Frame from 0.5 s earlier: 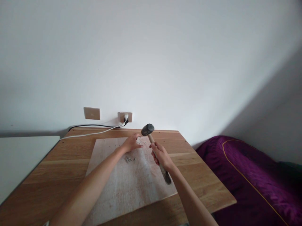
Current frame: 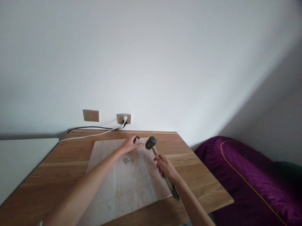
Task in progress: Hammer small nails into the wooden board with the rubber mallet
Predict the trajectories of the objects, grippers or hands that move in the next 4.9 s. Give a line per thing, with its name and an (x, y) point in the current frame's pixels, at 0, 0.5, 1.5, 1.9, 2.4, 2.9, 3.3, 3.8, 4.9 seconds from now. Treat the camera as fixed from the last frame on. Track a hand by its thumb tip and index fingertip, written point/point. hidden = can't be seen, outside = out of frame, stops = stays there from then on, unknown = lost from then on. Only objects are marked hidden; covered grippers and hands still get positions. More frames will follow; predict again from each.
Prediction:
left hand: (142, 144)/(139, 140) (132, 162)/(136, 160) (131, 166)/(133, 162) (131, 166)/(133, 162) (132, 162)/(134, 160) (133, 161)/(135, 159) (132, 161)/(133, 159) (132, 158)/(134, 158) (133, 144)/(134, 143)

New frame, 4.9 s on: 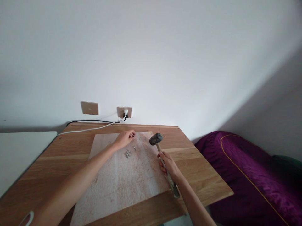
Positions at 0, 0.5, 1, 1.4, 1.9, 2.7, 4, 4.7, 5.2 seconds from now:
rubber mallet with wooden handle: (162, 158) (162, 158) (162, 158) (162, 159) (154, 147) (150, 146) (151, 145) (148, 147) (149, 142)
right hand: (159, 151)/(158, 157) (159, 151)/(158, 156) (158, 152)/(158, 157) (159, 153)/(158, 157) (148, 143)/(149, 148) (144, 141)/(145, 147) (146, 140)/(146, 146) (143, 141)/(144, 146) (145, 139)/(145, 144)

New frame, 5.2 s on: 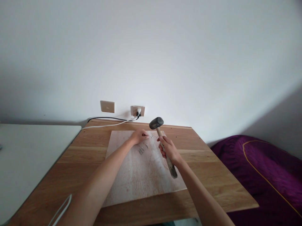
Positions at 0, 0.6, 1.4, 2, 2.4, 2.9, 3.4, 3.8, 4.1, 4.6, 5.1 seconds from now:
rubber mallet with wooden handle: (162, 140) (161, 147) (168, 156) (169, 157) (169, 158) (169, 157) (169, 157) (169, 157) (169, 157) (169, 157) (160, 143)
small metal nail: (147, 146) (147, 146) (147, 146) (148, 146) (140, 132) (142, 134) (143, 135) stops
left hand: (149, 138)/(148, 138) (147, 137)/(148, 137) (147, 136)/(147, 135) (148, 147)/(148, 147) (141, 135)/(140, 134) (143, 136)/(142, 136) (143, 137)/(143, 137) (145, 137)/(143, 136) (144, 137)/(142, 137) (145, 138)/(144, 136) (145, 140)/(145, 132)
right hand: (159, 137)/(158, 142) (156, 142)/(157, 147) (163, 150)/(163, 155) (165, 150)/(164, 155) (165, 151)/(164, 155) (165, 150)/(164, 155) (166, 151)/(165, 155) (165, 151)/(165, 155) (165, 151)/(165, 155) (165, 151)/(164, 156) (156, 138)/(156, 143)

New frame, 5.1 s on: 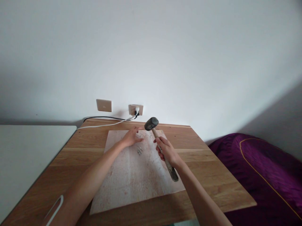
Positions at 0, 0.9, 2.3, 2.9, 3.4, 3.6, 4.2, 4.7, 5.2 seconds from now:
rubber mallet with wooden handle: (159, 143) (155, 143) (157, 141) (163, 156) stops
small metal nail: hidden hidden hidden hidden (142, 146) (140, 137) (135, 133) (135, 135) (137, 133)
left hand: (144, 139)/(143, 131) (143, 140)/(142, 131) (142, 137)/(141, 135) (142, 142)/(142, 142) (139, 147)/(141, 149) (138, 139)/(140, 140) (133, 135)/(136, 137) (133, 137)/(134, 138) (136, 135)/(137, 136)
right hand: (154, 138)/(154, 143) (151, 139)/(151, 144) (154, 138)/(152, 142) (158, 151)/(158, 156) stops

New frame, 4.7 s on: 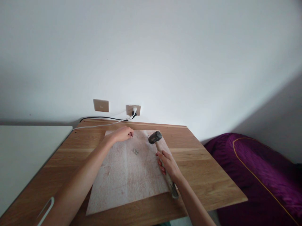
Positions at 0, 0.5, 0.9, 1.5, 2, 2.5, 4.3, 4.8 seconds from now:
rubber mallet with wooden handle: (161, 157) (161, 156) (161, 157) (161, 156) (161, 156) (161, 156) (148, 146) (146, 150)
left hand: (130, 137)/(132, 139) (133, 135)/(134, 137) (134, 134)/(134, 136) (134, 135)/(134, 136) (132, 135)/(132, 136) (133, 136)/(135, 137) (133, 137)/(133, 137) (128, 137)/(134, 130)
right hand: (156, 152)/(157, 156) (156, 152)/(157, 156) (156, 152)/(157, 156) (156, 152)/(157, 156) (156, 152)/(158, 156) (156, 152)/(157, 156) (145, 141)/(144, 146) (141, 145)/(141, 151)

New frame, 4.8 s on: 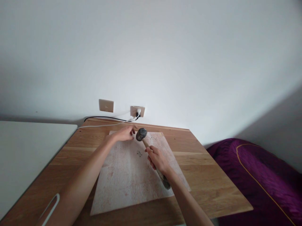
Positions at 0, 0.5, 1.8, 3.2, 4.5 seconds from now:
rubber mallet with wooden handle: (150, 152) (159, 160) (157, 156) (150, 151) (160, 161)
left hand: (132, 138)/(138, 131) (133, 135)/(137, 132) (136, 137)/(136, 138) unknown
right hand: (145, 146)/(145, 152) (155, 153)/(154, 159) (153, 150)/(151, 156) (145, 145)/(145, 151) (155, 155)/(158, 160)

